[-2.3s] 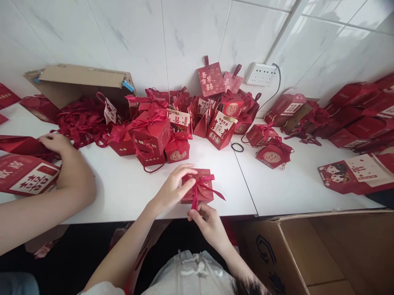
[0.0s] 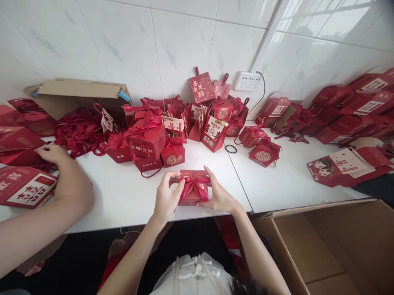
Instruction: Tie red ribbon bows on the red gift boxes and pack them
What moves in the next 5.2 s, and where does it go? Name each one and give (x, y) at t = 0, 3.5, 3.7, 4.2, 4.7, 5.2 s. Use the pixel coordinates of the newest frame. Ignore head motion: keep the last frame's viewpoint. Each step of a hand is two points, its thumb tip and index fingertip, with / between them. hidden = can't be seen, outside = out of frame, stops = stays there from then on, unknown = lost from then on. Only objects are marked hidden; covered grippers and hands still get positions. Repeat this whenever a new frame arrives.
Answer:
red gift box with gold emblem, bow and cord handle: (147, 138) (142, 131) (152, 154) (206, 190) (207, 191) (201, 188)
left hand: (184, 181)/(181, 177) (153, 145)/(119, 128) (166, 165)/(125, 149) (178, 196)/(175, 185) (194, 176)/(196, 178) (193, 198)/(194, 214)
right hand: (198, 206)/(205, 166) (268, 180)/(264, 177) (215, 178)/(211, 176) (218, 171)/(216, 166) (214, 190)/(211, 174) (210, 181)/(207, 174)

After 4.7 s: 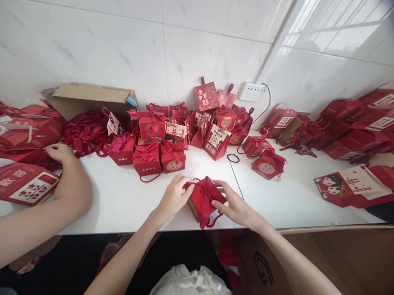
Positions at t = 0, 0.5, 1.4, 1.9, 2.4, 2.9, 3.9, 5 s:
red gift box with gold emblem, bow and cord handle: (204, 201) (199, 197) (187, 205) (179, 216) (181, 216) (183, 213) (181, 212) (211, 209)
left hand: (193, 184)/(194, 186) (190, 207)/(189, 225) (181, 194)/(177, 197) (173, 203)/(170, 207) (173, 200)/(174, 202) (171, 206)/(175, 207) (168, 204)/(159, 218) (197, 247)/(199, 253)
right hand: (212, 201)/(210, 183) (208, 191)/(206, 183) (198, 193)/(200, 189) (191, 199)/(196, 202) (190, 198)/(198, 204) (192, 199)/(203, 210) (194, 199)/(205, 211) (214, 230)/(242, 210)

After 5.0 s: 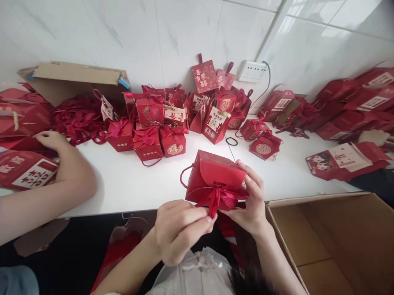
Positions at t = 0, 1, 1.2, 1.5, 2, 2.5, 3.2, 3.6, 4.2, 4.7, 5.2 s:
red gift box with gold emblem, bow and cord handle: (217, 182) (381, 277) hidden hidden hidden hidden hidden hidden hidden hidden hidden
red gift box with gold emblem, bow and cord handle: (174, 142) (174, 142) (174, 142) (174, 142) (174, 142) (177, 144) (184, 169) (186, 171) stops
left hand: (206, 212)/(209, 215) (266, 235)/(285, 232) (267, 236)/(287, 233) (272, 238)/(287, 234) (243, 195)/(250, 183) (179, 161)/(182, 153) (172, 175)/(168, 174) (124, 150)/(123, 156) (172, 93)/(179, 107) (180, 168)/(172, 168) (179, 166)/(172, 175)
right hand: (218, 201)/(247, 177) outside unknown

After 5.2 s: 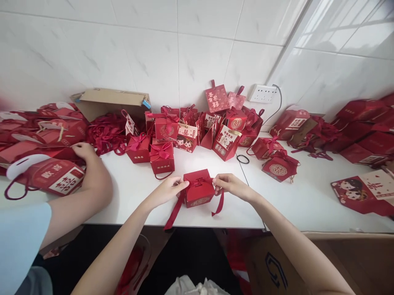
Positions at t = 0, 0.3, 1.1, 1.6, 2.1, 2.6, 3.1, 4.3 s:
left hand: (189, 182)/(181, 191) (188, 182)/(183, 191) (187, 183)/(181, 189) (184, 183)/(181, 188) (185, 185)/(182, 187) (188, 188)/(179, 193) (186, 186)/(180, 193) (189, 180)/(187, 180)
right hand: (211, 180)/(215, 188) (210, 181)/(214, 191) (211, 180)/(215, 192) (211, 182)/(215, 192) (210, 183)/(214, 191) (210, 186)/(214, 190) (212, 184)/(216, 190) (199, 177)/(198, 180)

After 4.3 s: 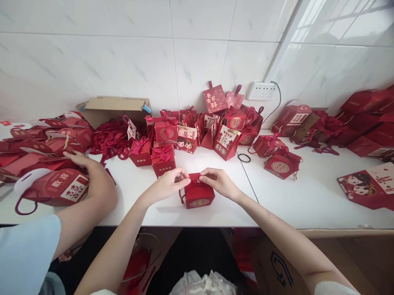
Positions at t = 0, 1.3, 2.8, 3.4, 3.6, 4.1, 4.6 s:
left hand: (189, 181)/(188, 181) (194, 177)/(194, 178) (190, 176)/(192, 188) (189, 190)/(189, 193) (189, 194)/(191, 195) (189, 198)/(189, 199) (187, 194)/(185, 197)
right hand: (198, 178)/(198, 180) (197, 179)/(206, 174) (204, 181)/(203, 184) (213, 186)/(211, 189) (209, 185)/(216, 193) (203, 188)/(209, 192) (209, 191)/(215, 192)

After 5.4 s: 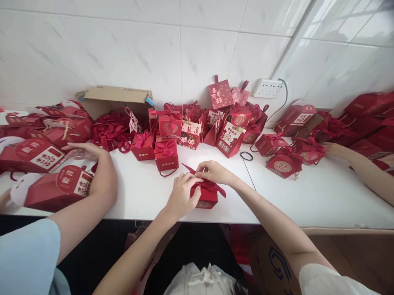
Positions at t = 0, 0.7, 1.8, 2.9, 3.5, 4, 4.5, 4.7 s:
left hand: (197, 188)/(203, 184) (201, 184)/(205, 181) (195, 187)/(192, 181) (112, 207)/(115, 204) (188, 176)/(187, 179) (197, 170)/(195, 170) (193, 177)/(199, 179) (191, 183)/(198, 185)
right hand: (194, 174)/(196, 178) (215, 175)/(217, 177) (208, 186)/(215, 191) (216, 184)/(214, 188) (208, 169)/(209, 171) (200, 168)/(202, 173) (200, 172)/(200, 170) (224, 169)/(223, 166)

